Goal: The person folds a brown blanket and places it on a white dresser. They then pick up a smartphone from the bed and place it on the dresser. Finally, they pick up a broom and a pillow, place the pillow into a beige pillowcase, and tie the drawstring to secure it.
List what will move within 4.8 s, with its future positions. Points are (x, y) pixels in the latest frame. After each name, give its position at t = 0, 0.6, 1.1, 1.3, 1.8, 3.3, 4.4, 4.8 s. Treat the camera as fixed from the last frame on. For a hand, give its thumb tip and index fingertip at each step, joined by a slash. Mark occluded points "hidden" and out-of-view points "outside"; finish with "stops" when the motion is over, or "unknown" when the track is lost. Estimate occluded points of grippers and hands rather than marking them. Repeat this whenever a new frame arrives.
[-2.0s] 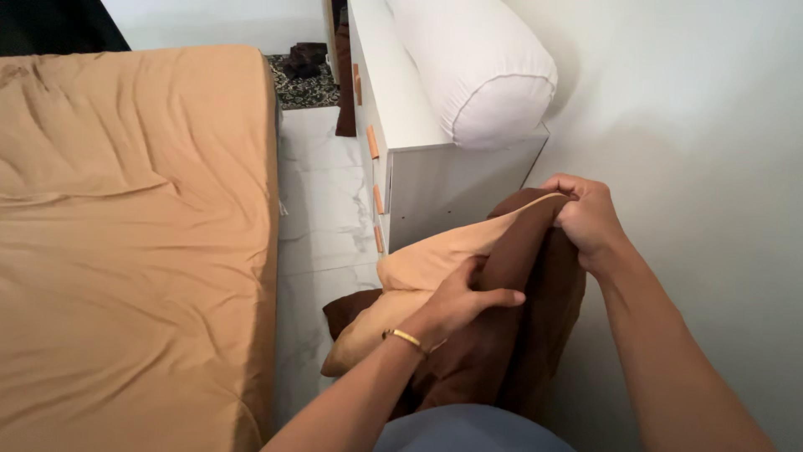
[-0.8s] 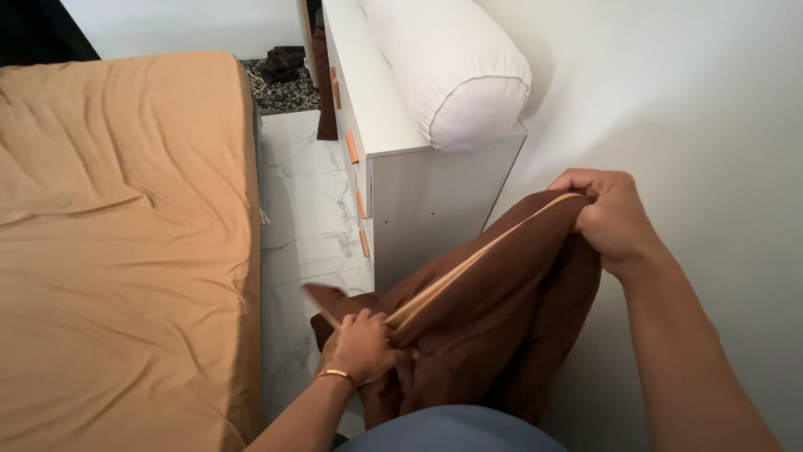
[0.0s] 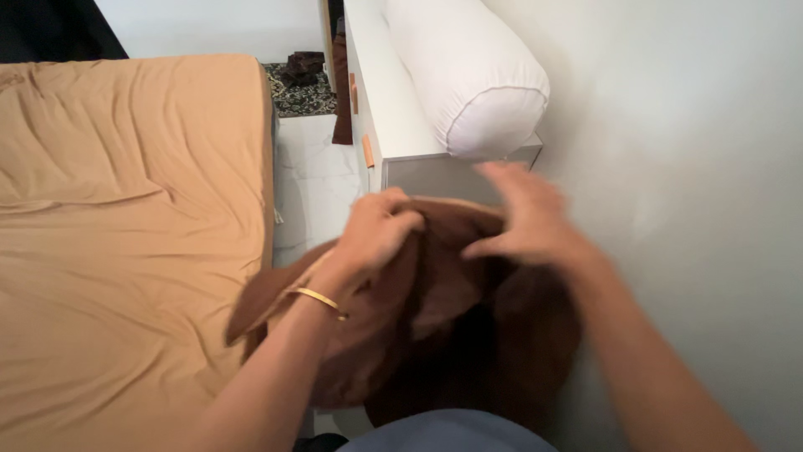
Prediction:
brown and tan blanket: (433, 314) (440, 329) (458, 324) (453, 325) (404, 305) (417, 331) (435, 337) (451, 348)
left hand: (417, 220)/(414, 214) (437, 334)/(421, 311) (381, 381)/(384, 376) (332, 337)/(331, 334) (226, 214)/(230, 180) (247, 288)/(179, 284) (436, 264)/(417, 252) (452, 322)/(441, 287)
right hand: (470, 250)/(484, 167) (487, 243)/(465, 231) (549, 233)/(526, 212) (549, 233)/(530, 212) (511, 252)/(503, 230) (505, 293)/(488, 277) (504, 284)/(487, 267) (499, 288)/(479, 270)

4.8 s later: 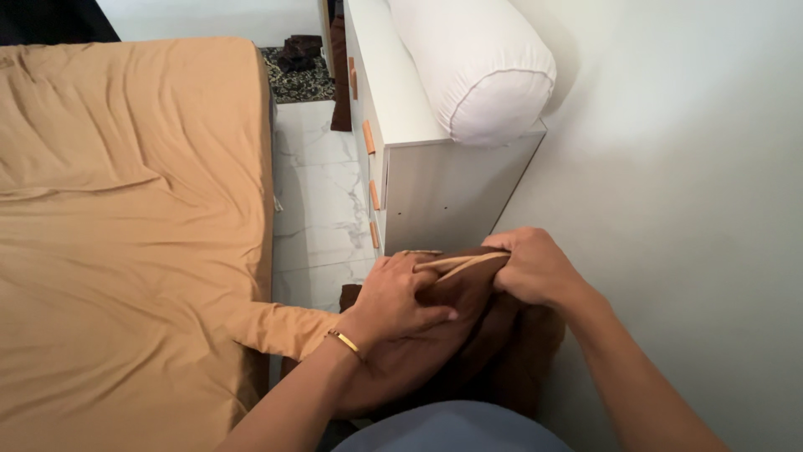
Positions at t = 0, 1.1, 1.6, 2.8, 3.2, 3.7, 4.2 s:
brown and tan blanket: (452, 342) (448, 292) (405, 320) (436, 315) (414, 311) (412, 297) (400, 307)
left hand: (453, 315)/(442, 279) (341, 205)/(350, 192) (408, 233)/(406, 226) (367, 254)/(362, 258) (391, 250)/(379, 245) (343, 255)/(343, 236) (408, 234)/(404, 178)
right hand: (501, 281)/(481, 263) (588, 236)/(583, 211) (428, 288)/(439, 208) (498, 227)/(498, 188) (412, 241)/(429, 230) (461, 211)/(472, 221) (400, 244)/(418, 208)

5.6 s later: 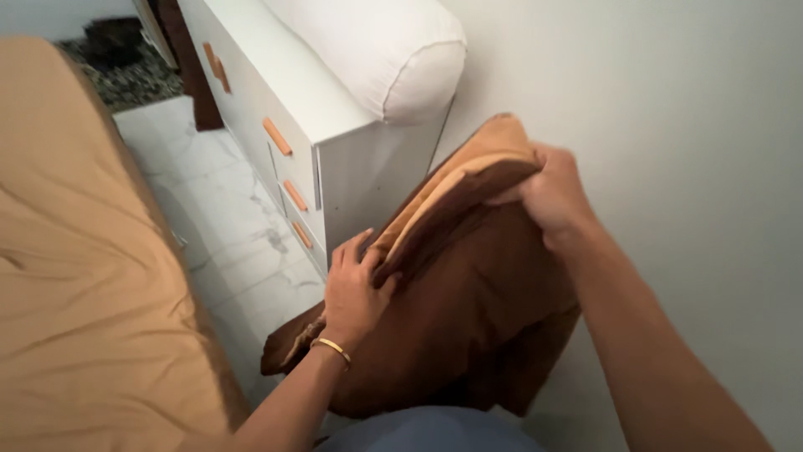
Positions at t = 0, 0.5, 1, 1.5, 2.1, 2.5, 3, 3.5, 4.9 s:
brown and tan blanket: (458, 289) (486, 253) (509, 272) (459, 256) (481, 234) (484, 258) (476, 307) (405, 303) (446, 283)
left hand: (397, 279)/(382, 254) (336, 240)/(333, 237) (319, 255)/(319, 246) (382, 221)/(380, 244) (360, 283)/(353, 260) (352, 248)/(341, 249) (384, 241)/(381, 230) (433, 240)/(429, 223) (182, 228)/(192, 223)
right hand: (496, 190)/(488, 166) (613, 122)/(621, 83) (735, 139)/(738, 109) (542, 171)/(547, 145) (610, 108)/(607, 71) (626, 166)/(642, 132) (640, 282)/(667, 268) (444, 259)/(444, 238) (636, 235)/(637, 219)

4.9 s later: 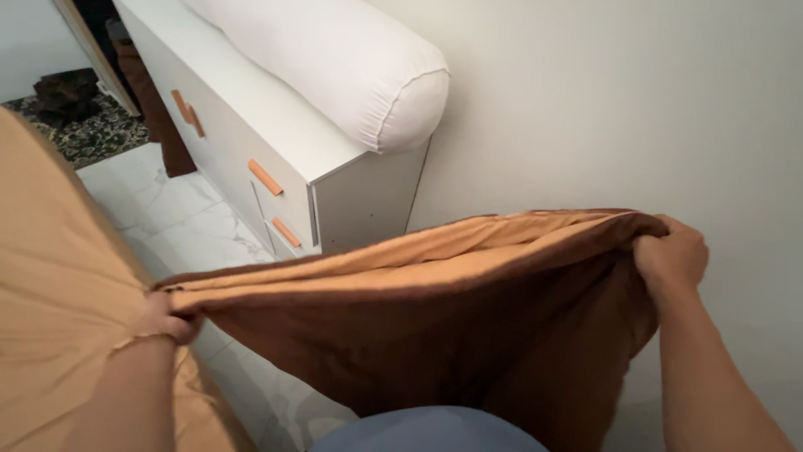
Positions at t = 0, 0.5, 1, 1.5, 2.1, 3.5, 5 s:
brown and tan blanket: (464, 314) (445, 335) (396, 317) (407, 338) (356, 315) (220, 396) (286, 369)
left hand: (177, 292)/(185, 285) (406, 276)/(374, 220) (327, 213)/(332, 199) (403, 280)/(367, 202) (298, 242)/(295, 224) (227, 335)/(153, 281) (276, 336)/(252, 260)
right hand: (644, 242)/(640, 226) (469, 260)/(478, 252) (484, 319)/(481, 294) (424, 270)/(429, 244) (404, 351)/(396, 299) (199, 309)/(197, 288) (276, 297)/(256, 282)

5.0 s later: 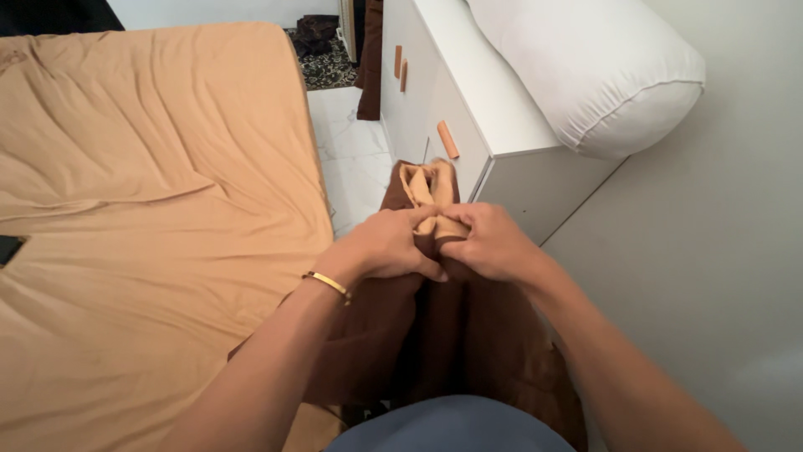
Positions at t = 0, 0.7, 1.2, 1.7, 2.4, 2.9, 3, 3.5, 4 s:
brown and tan blanket: (433, 314) (390, 286) (414, 258) (459, 297) (495, 345) (529, 302) (517, 336) (514, 340) (535, 313)
left hand: (438, 282)/(436, 210) (338, 178)/(328, 153) (299, 145)/(278, 132) (351, 226)/(320, 215) (409, 296)/(387, 278) (429, 232)/(398, 213) (424, 289)/(400, 275) (416, 299)/(385, 293) (447, 243)/(427, 234)
right hand: (447, 249)/(434, 230) (501, 294)/(497, 287) (524, 190)/(517, 197) (571, 230)/(567, 232) (621, 236)/(617, 243) (655, 186)/(645, 189) (637, 236)/(629, 238) (620, 258)/(606, 257) (655, 230)/(640, 230)

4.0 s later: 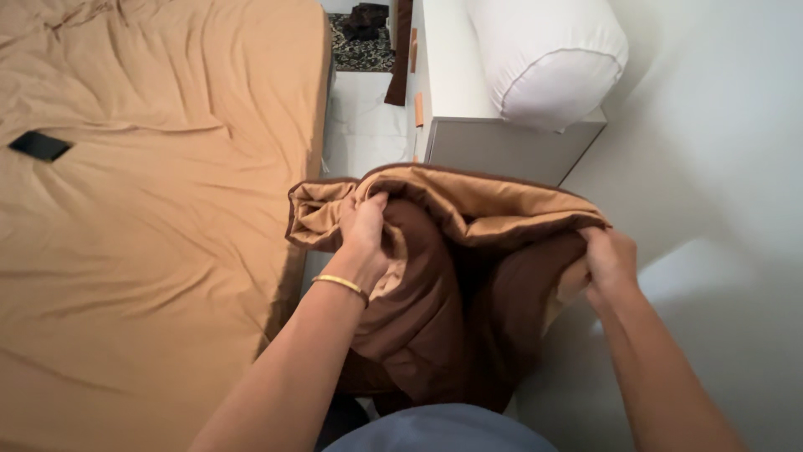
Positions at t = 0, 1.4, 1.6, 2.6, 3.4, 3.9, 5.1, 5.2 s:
brown and tan blanket: (452, 276) (417, 223) (405, 217) outside (527, 53) (520, 50) (524, 35) (524, 23)
left hand: (382, 196)/(371, 188) (393, 99)/(401, 83) (382, 91)/(392, 78) outside (502, 15)/outside (468, 46)/outside (517, 19)/outside outside
right hand: (581, 224)/(574, 223) (516, 277)/(559, 268) (509, 278)/(541, 271) outside (566, 10)/outside (569, 31)/(619, 9) outside outside

